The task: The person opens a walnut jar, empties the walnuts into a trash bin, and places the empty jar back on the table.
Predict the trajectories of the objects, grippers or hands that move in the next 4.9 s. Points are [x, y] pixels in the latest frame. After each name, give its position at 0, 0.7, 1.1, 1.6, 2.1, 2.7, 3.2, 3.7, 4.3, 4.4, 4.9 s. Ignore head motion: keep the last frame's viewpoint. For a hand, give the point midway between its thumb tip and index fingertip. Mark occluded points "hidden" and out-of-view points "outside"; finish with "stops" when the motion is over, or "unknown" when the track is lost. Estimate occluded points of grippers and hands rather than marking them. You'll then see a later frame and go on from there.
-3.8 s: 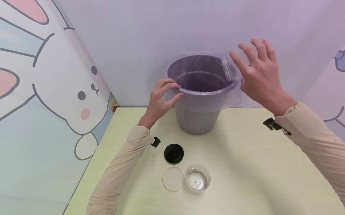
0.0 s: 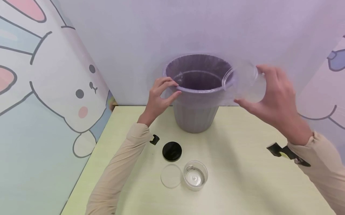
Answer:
tall clear plastic jar: [244, 83] [237, 107] [227, 118] [217, 126] [209, 132] [202, 137] [198, 140] [196, 143] [195, 145] stops
right hand: [250, 84] [241, 110] [230, 119] [219, 128] [211, 133] [204, 139] [200, 141] [198, 144] [197, 146] stops

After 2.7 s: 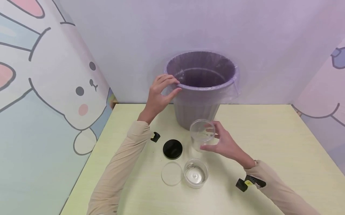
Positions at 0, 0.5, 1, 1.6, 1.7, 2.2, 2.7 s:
tall clear plastic jar: [203, 135] [198, 138] [196, 141] [195, 143] stops
right hand: [205, 137] [200, 140] [198, 142] [198, 145] stops

